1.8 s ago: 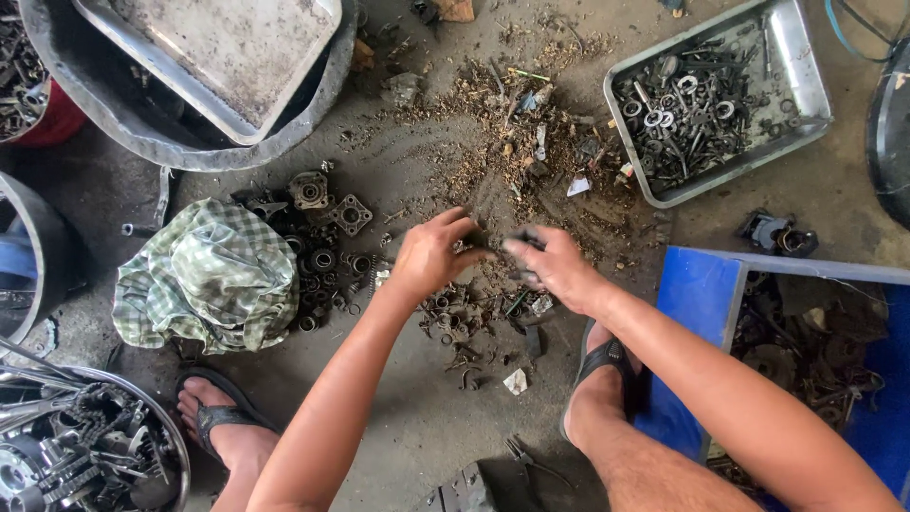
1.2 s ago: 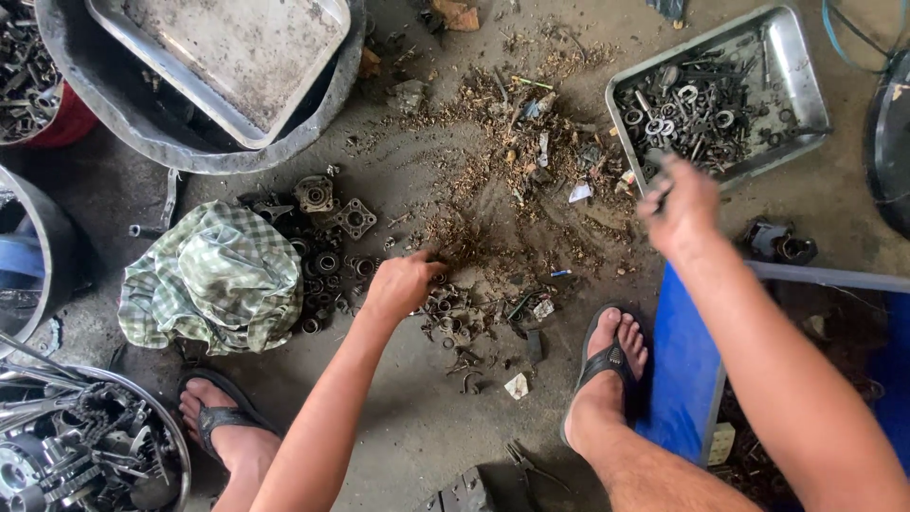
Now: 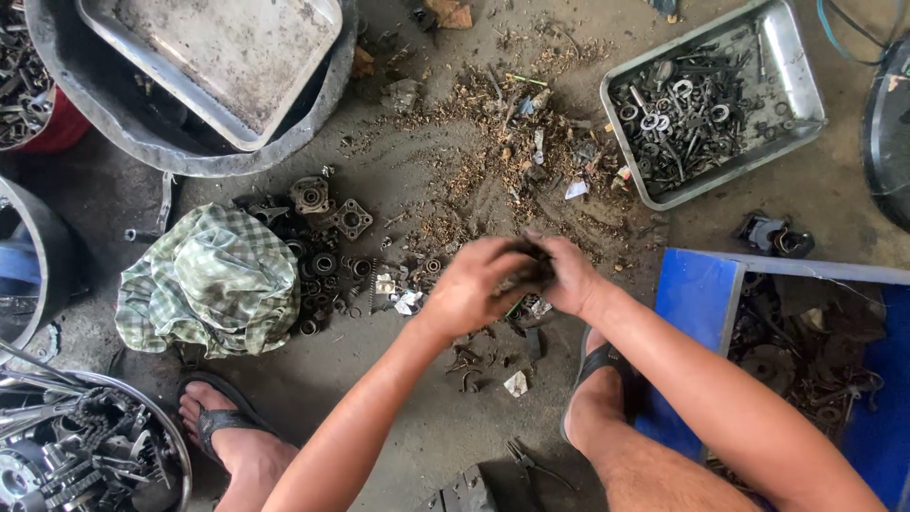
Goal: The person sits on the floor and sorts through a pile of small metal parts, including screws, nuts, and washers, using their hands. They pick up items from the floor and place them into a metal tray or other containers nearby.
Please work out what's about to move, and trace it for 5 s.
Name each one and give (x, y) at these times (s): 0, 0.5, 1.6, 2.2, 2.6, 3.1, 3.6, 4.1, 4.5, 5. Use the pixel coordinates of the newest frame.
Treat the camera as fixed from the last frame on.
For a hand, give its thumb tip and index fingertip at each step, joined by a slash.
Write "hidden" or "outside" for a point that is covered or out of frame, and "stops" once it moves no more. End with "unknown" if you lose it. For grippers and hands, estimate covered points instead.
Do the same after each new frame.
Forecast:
handful of metal rings and washers: (529, 267) (561, 264) (529, 294) (547, 278) (562, 284) (580, 268) (591, 259) (617, 248) (584, 258) (588, 254)
small blue cylinder: (563, 264) (563, 264) (563, 264) (563, 264) (563, 264) (563, 264) (563, 264) (563, 264) (572, 243) (559, 199)
left hand: (526, 288)/(534, 265) (431, 313)/(438, 295) (477, 310)/(483, 295) (460, 350)/(467, 347) (504, 417)/(527, 379) (452, 281)/(469, 262) (494, 290)/(513, 288) (523, 264)/(532, 257) (550, 267)/(554, 249) (482, 234)/(478, 210)
right hand: (530, 232)/(517, 241) (560, 219)/(550, 244) (513, 257)/(508, 266) (542, 242)/(536, 258) (559, 250)/(549, 265) (583, 233)/(566, 252) (597, 224)/(580, 240) (623, 210)/(612, 226) (565, 250)/(567, 252) (580, 218)/(583, 227)

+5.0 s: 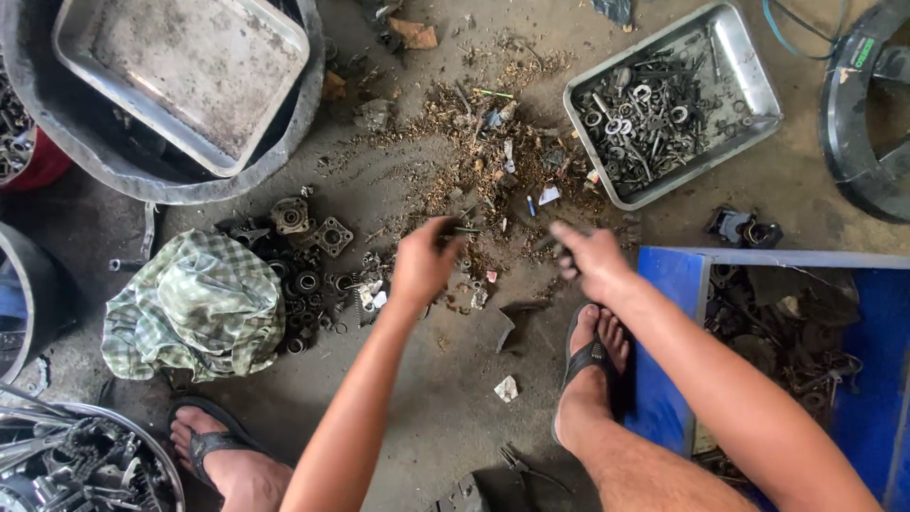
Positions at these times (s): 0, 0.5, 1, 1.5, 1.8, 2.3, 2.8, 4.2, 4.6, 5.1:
handful of metal rings and washers: (566, 259) (575, 262) (580, 286) (590, 250) hidden hidden hidden hidden (542, 294) (505, 298)
left hand: (461, 245)/(455, 222) (517, 300)/(518, 298) (530, 280)/(521, 270) (478, 227)/(478, 211) (439, 255)/(434, 249) (475, 286)/(463, 277) (466, 243)/(464, 239) (588, 233)/(587, 196) (425, 293)/(420, 277) (457, 299)/(454, 282)
right hand: (556, 224)/(560, 233) (553, 238)/(561, 248) (558, 255)/(566, 267) (565, 256)/(575, 257) (564, 212)/(572, 200) (562, 213)/(565, 201) (525, 220)/(520, 210) (547, 260)/(549, 268) (546, 252)/(522, 276) (510, 251)/(493, 278)

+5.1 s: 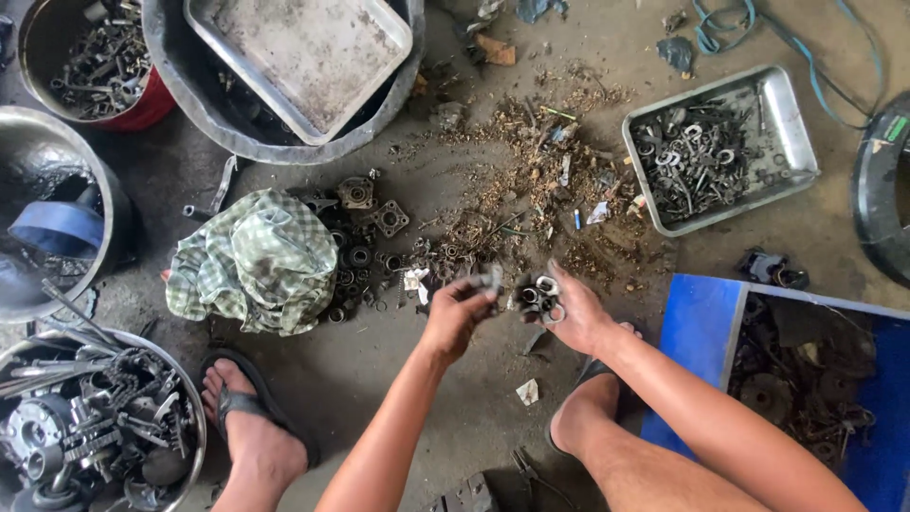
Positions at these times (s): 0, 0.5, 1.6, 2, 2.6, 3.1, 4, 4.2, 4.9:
handful of metal rings and washers: (540, 299) (522, 289) (515, 280) (518, 284) (527, 277) (548, 282) (557, 290) (556, 295) (552, 301)
left hand: (496, 293)/(492, 279) (490, 293)/(487, 281) (486, 291)/(478, 278) (488, 288)/(482, 274) (500, 291)/(502, 281) (403, 256)/(402, 247) (481, 323)/(486, 308) (444, 294)/(428, 283) (494, 316)/(484, 306)
right hand: (552, 256)/(532, 279) (554, 237)/(513, 265) (558, 229)/(517, 260) (560, 236)/(516, 263) (551, 232)/(513, 252) (549, 249)/(536, 263) (556, 250)/(546, 271) (555, 258)/(542, 275) (546, 264)/(537, 282)

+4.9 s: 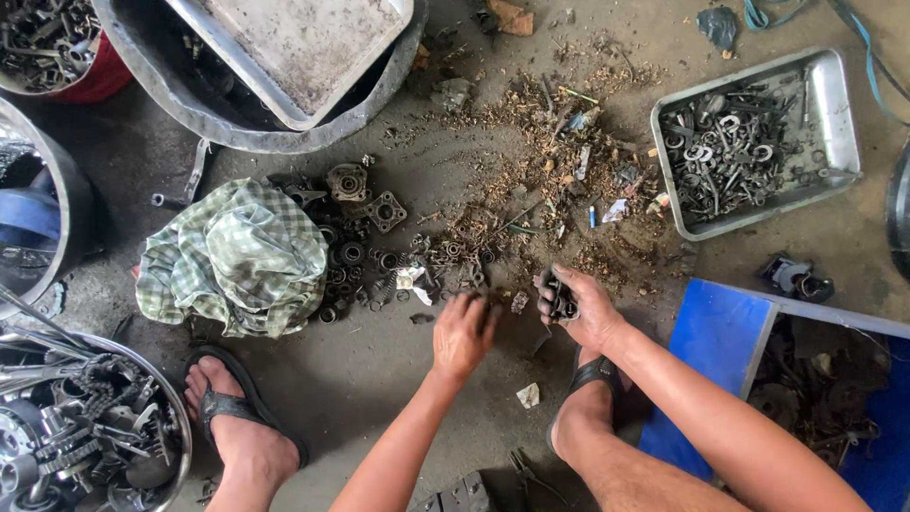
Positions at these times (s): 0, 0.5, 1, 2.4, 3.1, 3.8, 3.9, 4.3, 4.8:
handful of metal rings and washers: (560, 300) (545, 304) (561, 308) (558, 312) (541, 305) (534, 304) stops
left hand: (498, 311)/(488, 301) (521, 302)/(517, 291) (480, 289)/(476, 280) (491, 297)/(483, 289) (512, 310)/(504, 295) (515, 318)/(513, 293) stops
right hand: (556, 261)/(545, 279) (547, 274)/(536, 280) (545, 271)/(548, 286) (546, 277)/(546, 289) (521, 302)/(526, 298) (517, 307)/(524, 299) (516, 310)/(523, 300) (517, 311)/(527, 304) (514, 310)/(519, 305)

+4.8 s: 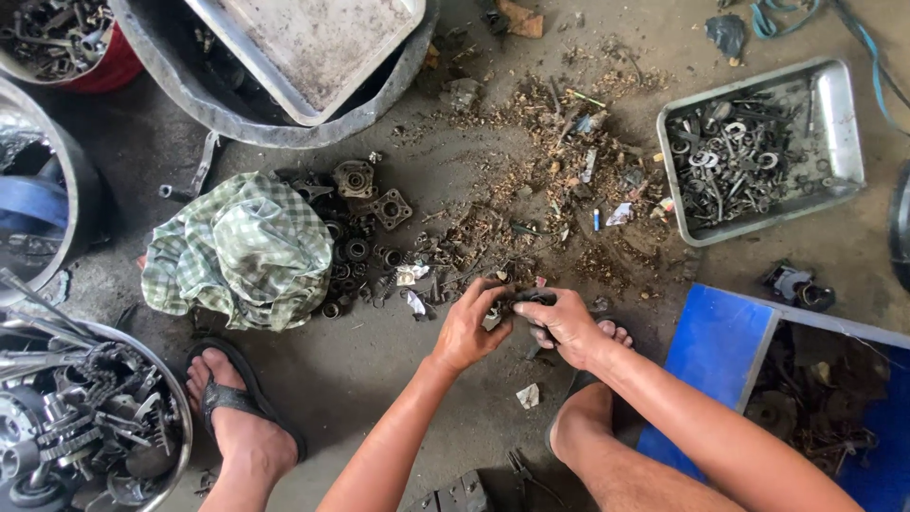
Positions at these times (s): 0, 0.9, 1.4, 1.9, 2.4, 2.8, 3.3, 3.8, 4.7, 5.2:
handful of metal rings and washers: (533, 306) (545, 315) (549, 316) (547, 317) (547, 315) (548, 315) (550, 315) (555, 315) (616, 234) (578, 281)
crumpled white foil scrap: (415, 302) (415, 302) (415, 302) (418, 303) (422, 312) (425, 320) (429, 329) stops
left hand: (515, 319)/(509, 291) (435, 277)/(423, 265) (485, 327)/(479, 316) (444, 321)/(434, 313) (448, 309)/(440, 287) (447, 308)/(453, 289) (435, 311)/(424, 293) (425, 321)/(417, 310) (552, 257)/(539, 213) (465, 241)/(458, 232)
right hand: (515, 308)/(519, 303) (525, 304)/(527, 304) (530, 303)/(533, 302) (529, 304)/(534, 302) (528, 303)/(532, 303) (524, 304)/(533, 303) (527, 302)/(535, 302) (533, 300)/(536, 303) (615, 190)/(622, 183) (574, 243)/(567, 259)

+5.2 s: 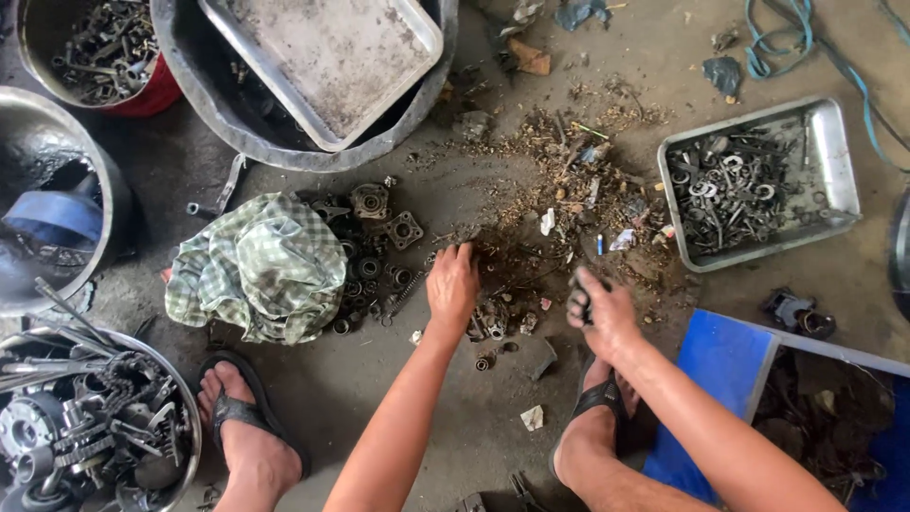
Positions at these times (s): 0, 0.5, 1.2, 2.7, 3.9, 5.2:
handful of metal rings and washers: (584, 304) (564, 324) (533, 295) (469, 311) (488, 327) hidden
left hand: (475, 263)/(469, 255) (488, 266)/(481, 253) (496, 277)/(520, 268) (453, 283)/(469, 291) (473, 297)/(491, 307) outside
right hand: (581, 268)/(574, 283) (558, 287)/(547, 306) (515, 297)/(512, 294) (527, 324)/(525, 318) (610, 228)/(618, 217) (591, 276)/(592, 262)

